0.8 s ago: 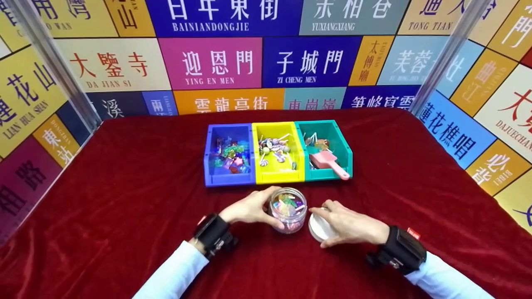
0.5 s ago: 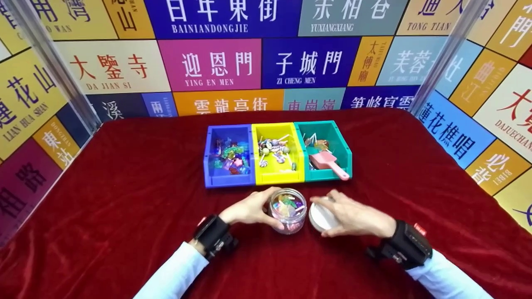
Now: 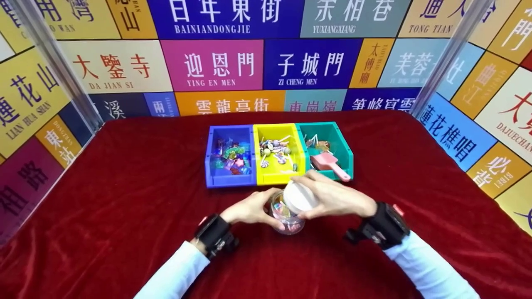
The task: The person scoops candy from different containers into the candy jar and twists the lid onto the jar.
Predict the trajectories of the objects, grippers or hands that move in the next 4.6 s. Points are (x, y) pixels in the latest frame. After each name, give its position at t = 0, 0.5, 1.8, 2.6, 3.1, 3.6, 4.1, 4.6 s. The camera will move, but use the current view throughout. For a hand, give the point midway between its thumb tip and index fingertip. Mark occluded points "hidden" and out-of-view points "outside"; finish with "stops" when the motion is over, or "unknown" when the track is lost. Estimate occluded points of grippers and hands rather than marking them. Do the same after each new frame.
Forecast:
white round jar lid: (300, 197) (287, 204) stops
right hand: (300, 195) (285, 204) (285, 200) (290, 204) (290, 201) (291, 201) (290, 203) (291, 198)

